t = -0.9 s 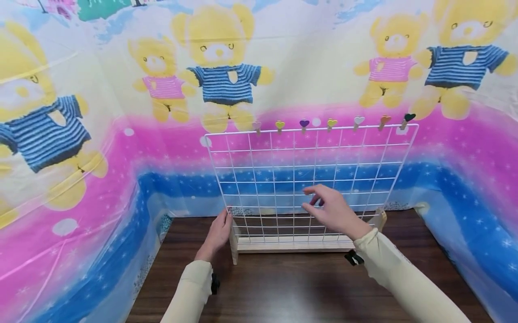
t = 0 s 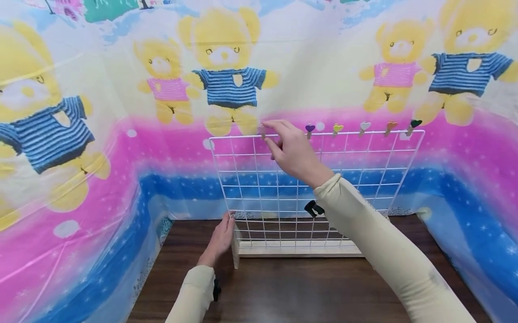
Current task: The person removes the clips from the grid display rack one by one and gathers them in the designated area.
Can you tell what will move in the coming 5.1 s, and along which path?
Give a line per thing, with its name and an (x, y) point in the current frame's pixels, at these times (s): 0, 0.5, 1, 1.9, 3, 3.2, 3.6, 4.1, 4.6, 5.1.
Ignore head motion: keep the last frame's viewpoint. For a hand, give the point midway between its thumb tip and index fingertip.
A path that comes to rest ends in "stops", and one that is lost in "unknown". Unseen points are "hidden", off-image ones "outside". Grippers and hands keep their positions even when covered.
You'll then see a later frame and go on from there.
pink heart clip: (262, 131) (262, 131) (262, 131) (286, 184) (294, 261) (295, 266) (294, 277) (296, 285) stops
right hand: (257, 134) (253, 131) (254, 132) (277, 182) (285, 253) (286, 258) (287, 267) (287, 276) stops

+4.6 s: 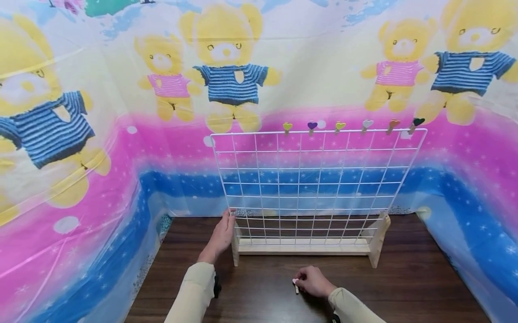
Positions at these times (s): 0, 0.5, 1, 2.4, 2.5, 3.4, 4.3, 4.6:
right hand: (287, 277) (288, 276) (293, 260) (287, 166) (287, 157) (277, 128) stops

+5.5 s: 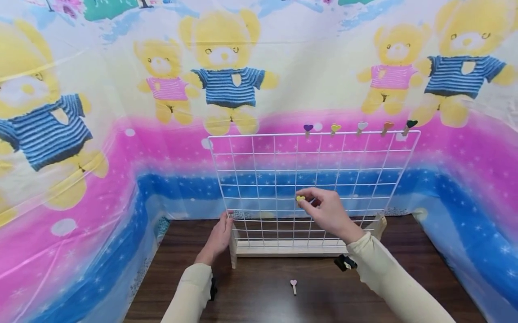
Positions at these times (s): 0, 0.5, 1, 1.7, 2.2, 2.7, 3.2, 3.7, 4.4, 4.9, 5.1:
yellow heart clip: (300, 200) (304, 234) (308, 258) (305, 283) stops
right hand: (290, 197) (295, 229) (299, 253) (297, 276) (297, 277) (296, 276) (299, 264) (302, 236) (304, 178) (303, 137) (299, 130)

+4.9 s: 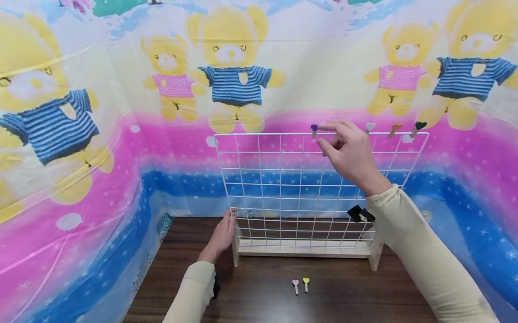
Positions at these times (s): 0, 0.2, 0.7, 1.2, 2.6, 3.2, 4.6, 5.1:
purple heart clip: (315, 128) (315, 128) (314, 129) (312, 129) (322, 215) (324, 247) (320, 282) (318, 282)
right hand: (310, 137) (306, 129) (304, 128) (303, 129) (311, 213) (314, 243) (310, 275) (309, 275)

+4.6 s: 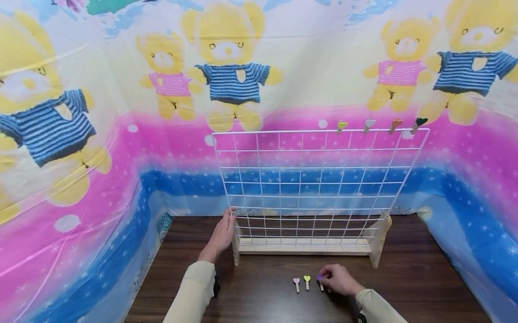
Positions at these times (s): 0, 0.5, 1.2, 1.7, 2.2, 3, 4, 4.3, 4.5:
right hand: (310, 273) (309, 273) (311, 271) (321, 245) (326, 207) (332, 134) (328, 126) stops

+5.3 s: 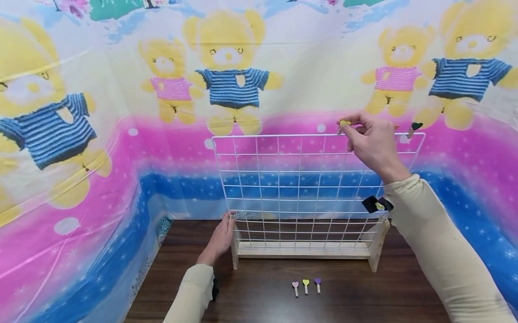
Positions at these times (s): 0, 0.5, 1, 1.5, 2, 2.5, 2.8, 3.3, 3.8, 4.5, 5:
yellow heart clip: (344, 125) (348, 159) (345, 214) (339, 253) (336, 276) (332, 283) stops
right hand: (330, 127) (333, 158) (332, 210) (327, 247) (325, 267) (322, 275) (321, 277) (320, 276) (321, 274) (336, 225) (349, 188)

